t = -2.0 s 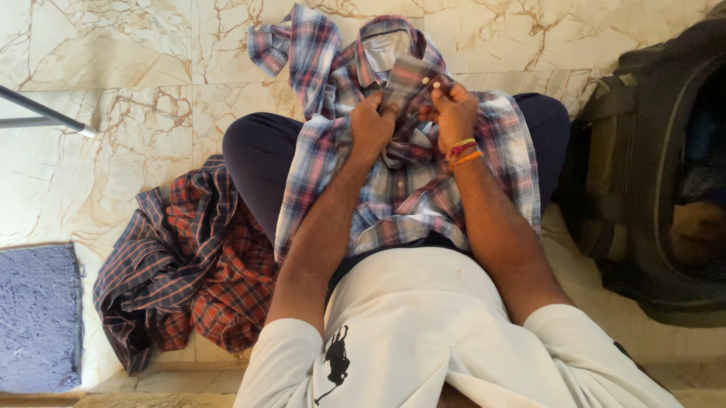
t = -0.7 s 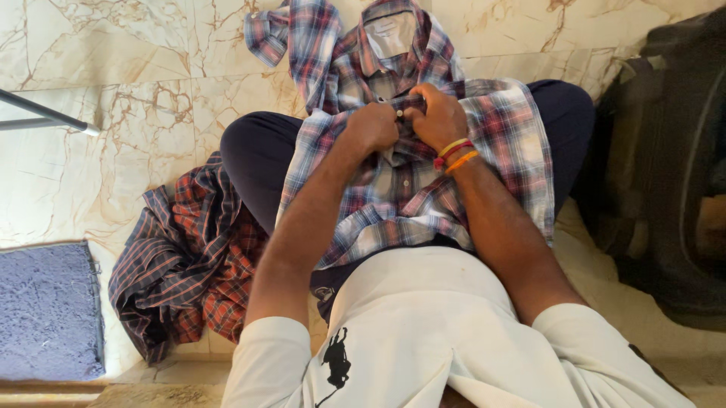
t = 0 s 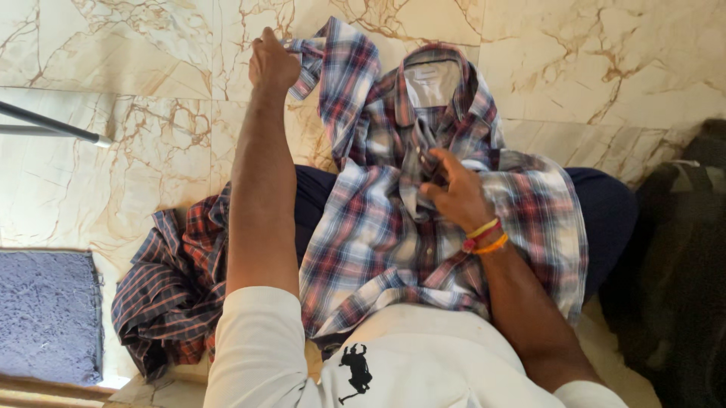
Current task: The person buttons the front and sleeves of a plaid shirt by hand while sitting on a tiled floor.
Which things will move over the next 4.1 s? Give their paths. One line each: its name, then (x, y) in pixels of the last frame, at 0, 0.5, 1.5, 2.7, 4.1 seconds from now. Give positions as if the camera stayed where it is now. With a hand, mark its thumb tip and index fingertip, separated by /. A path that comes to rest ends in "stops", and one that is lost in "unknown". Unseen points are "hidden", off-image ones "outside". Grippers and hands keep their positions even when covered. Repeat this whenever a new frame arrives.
blue, red and white plaid shirt: (422, 202) (415, 215) (413, 180) (404, 181) (406, 180)
left hand: (295, 56)/(272, 34) (283, 31)/(284, 24) (384, 125)/(388, 126) (384, 118)/(388, 113) (384, 116)/(374, 83)
right hand: (425, 185)/(434, 150) (410, 195)/(419, 162) (430, 130)/(416, 130) (419, 120)/(417, 115) (429, 111)/(421, 108)

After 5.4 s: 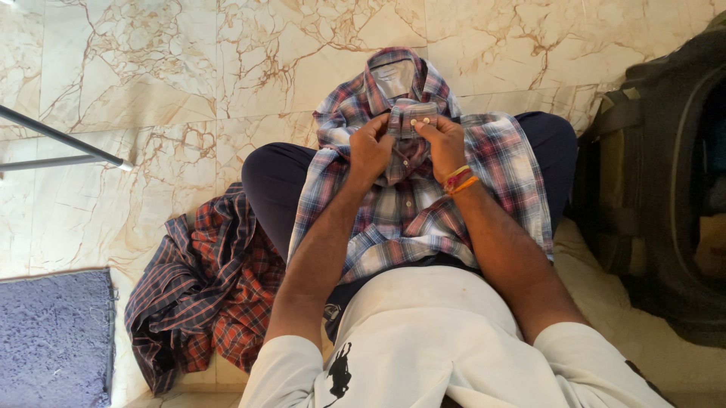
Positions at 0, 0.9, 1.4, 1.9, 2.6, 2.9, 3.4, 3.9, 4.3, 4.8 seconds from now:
left hand: (389, 135)/(394, 115) (399, 136)/(399, 123) (400, 137)/(400, 123) (399, 137)/(401, 125) (401, 134)/(401, 133) stops
right hand: (417, 124)/(412, 120) (410, 127)/(407, 127) (411, 128)/(407, 128) (409, 130)/(405, 128) (407, 134)/(406, 132) (407, 134)/(405, 132) (403, 137)/(404, 136) (406, 134)/(405, 135) stops

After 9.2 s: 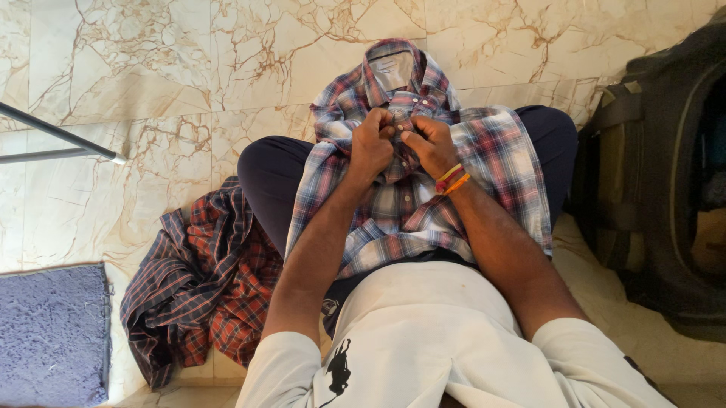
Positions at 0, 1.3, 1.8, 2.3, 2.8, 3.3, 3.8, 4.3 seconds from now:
right hand: (404, 133)/(402, 133) (398, 136)/(403, 119) (403, 134)/(400, 122) (404, 127)/(405, 125) (406, 126)/(406, 122) (404, 128)/(409, 128) (411, 122)/(409, 120) (413, 129)/(405, 118)

